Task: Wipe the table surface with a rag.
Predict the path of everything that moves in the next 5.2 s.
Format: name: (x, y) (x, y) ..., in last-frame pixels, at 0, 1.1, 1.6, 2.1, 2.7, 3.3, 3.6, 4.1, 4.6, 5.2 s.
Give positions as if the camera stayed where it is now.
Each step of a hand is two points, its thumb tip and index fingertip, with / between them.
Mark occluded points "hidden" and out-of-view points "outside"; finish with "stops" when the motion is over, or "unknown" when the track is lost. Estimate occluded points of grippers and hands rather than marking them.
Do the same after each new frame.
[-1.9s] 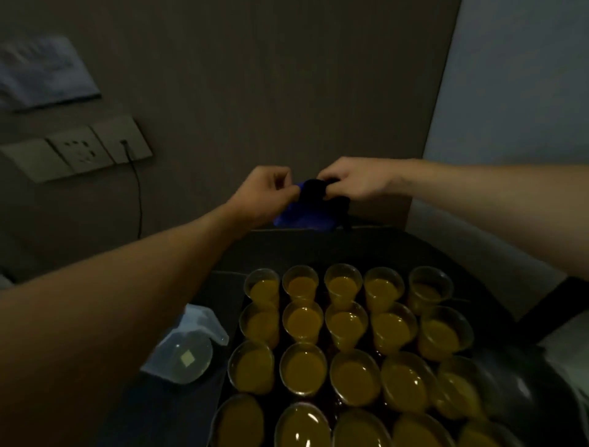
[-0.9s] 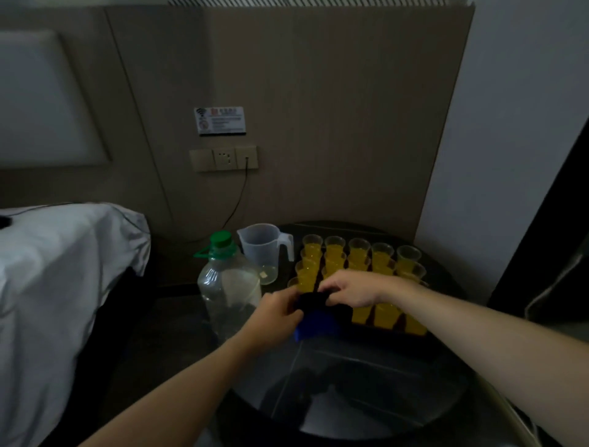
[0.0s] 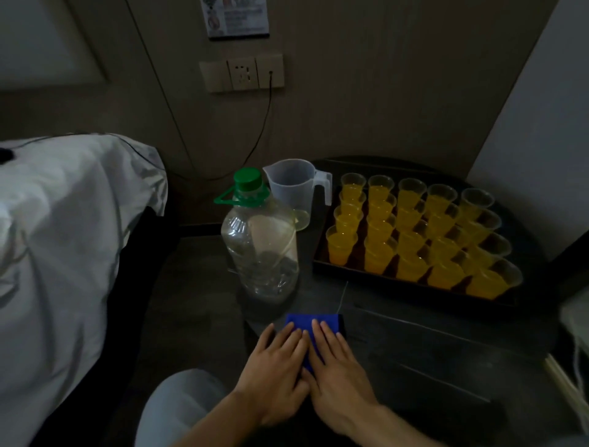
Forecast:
blue and dark grey rag: (313, 330) (296, 291) (311, 286) (354, 292) (421, 306) (479, 320) (499, 325) (520, 339) (504, 350) (438, 341)
left hand: (309, 371)/(311, 325) (285, 327)/(290, 290) (314, 334)/(307, 285) (373, 376)/(353, 295) (447, 396)/(422, 308) (510, 419)/(477, 324) (530, 427)/(497, 329) (510, 429)/(505, 337) (473, 423)/(484, 344) (412, 417)/(425, 339)
right hand: (297, 359)/(302, 322) (275, 318)/(291, 282) (303, 313)/(308, 280) (337, 323)/(349, 289) (405, 337)/(416, 301) (473, 353)/(469, 315) (494, 357)/(489, 319) (500, 362)/(511, 332) (464, 361)/(498, 346) (398, 358)/(431, 336)

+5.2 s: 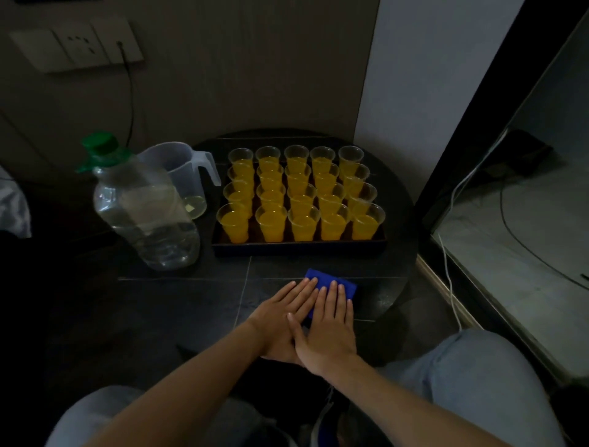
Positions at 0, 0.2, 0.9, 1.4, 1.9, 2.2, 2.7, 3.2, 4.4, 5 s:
blue and dark grey rag: (329, 286) (302, 285) (214, 284) (174, 287) (178, 301) (196, 310) (248, 313) (302, 303) (289, 173) outside
left hand: (318, 355)/(321, 287) (296, 355)/(296, 287) (217, 352)/(208, 287) (183, 351)/(169, 290) (198, 366)/(176, 304) (218, 377)/(193, 311) (278, 387)/(247, 318) (330, 374)/(303, 303) (273, 175)/(277, 163) outside
right hand: (292, 311)/(325, 283) (263, 314)/(298, 282) (174, 320)/(214, 281) (140, 326)/(173, 284) (150, 343)/(178, 298) (171, 352)/(194, 307) (229, 361)/(245, 313) (289, 343)/(298, 301) (293, 149)/(292, 153) outside

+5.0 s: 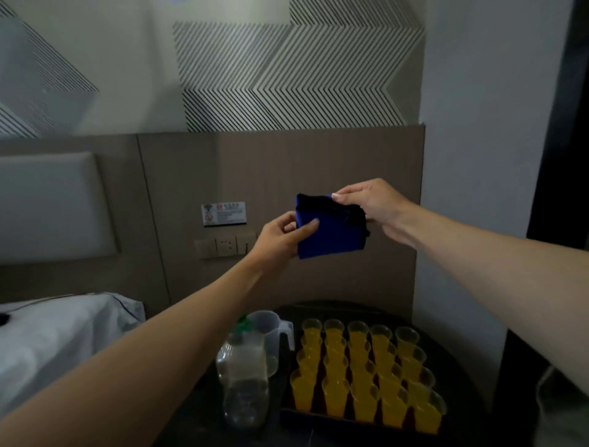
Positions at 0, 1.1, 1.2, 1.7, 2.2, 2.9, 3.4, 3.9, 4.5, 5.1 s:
blue and dark grey rag: (330, 226) (301, 182) (301, 177) (349, 203) (331, 191) (314, 157) (334, 194) (326, 192) (291, 179) (301, 167)
left hand: (318, 222)/(314, 216) (277, 145)/(275, 146) (280, 149)/(276, 147) (312, 140)/(328, 175) (286, 155)/(291, 164) (243, 126)/(252, 141) (315, 171)/(331, 191) (309, 146)/(301, 144) (279, 157)/(278, 150) (269, 144)/(269, 147)
right hand: (331, 196)/(328, 202) (321, 128)/(313, 151) (320, 136)/(315, 141) (318, 157)/(319, 154) (342, 134)/(343, 137) (375, 90)/(377, 104) (316, 89)/(331, 98) (357, 130)/(357, 184) (313, 152)/(313, 166) (321, 131)/(320, 137)

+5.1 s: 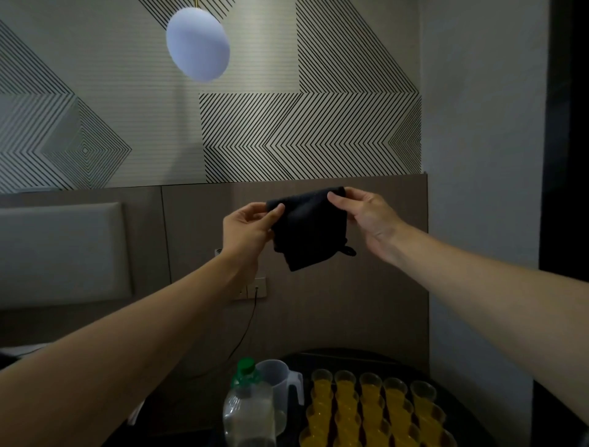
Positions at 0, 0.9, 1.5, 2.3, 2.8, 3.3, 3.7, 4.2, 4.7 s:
blue and dark grey rag: (309, 228) (327, 248) (345, 276) (288, 430) outside outside outside outside outside
left hand: (281, 208)/(280, 210) (304, 233)/(290, 229) (321, 261)/(317, 261) (262, 410)/(260, 408) outside outside outside outside (296, 367)/(296, 370)
right hand: (326, 197)/(326, 202) (340, 234)/(351, 225) (355, 261)/(358, 257) (292, 403)/(292, 400) outside outside outside outside (297, 363)/(313, 359)

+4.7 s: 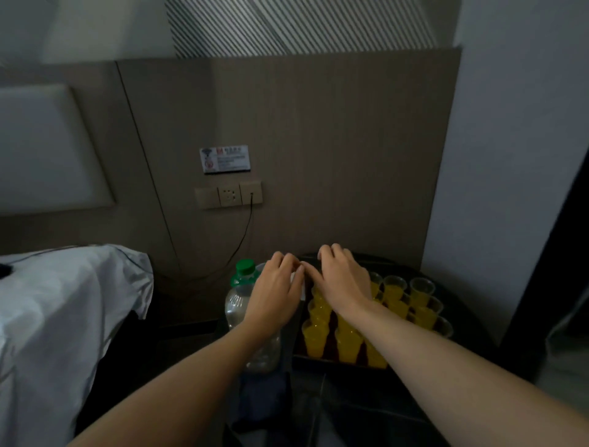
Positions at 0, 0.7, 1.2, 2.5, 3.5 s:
dark tray with cups of orange juice: (377, 321) (377, 321) (375, 326) (373, 332) (404, 304)
left hand: (301, 265)/(302, 268) (318, 277)/(320, 291) (304, 300)/(304, 310) (299, 323)/(294, 327) (331, 296)/(327, 299)
right hand: (303, 262)/(319, 258) (466, 285)/(483, 302) (448, 329)/(460, 342) (438, 335)/(446, 346) (476, 304)/(488, 316)

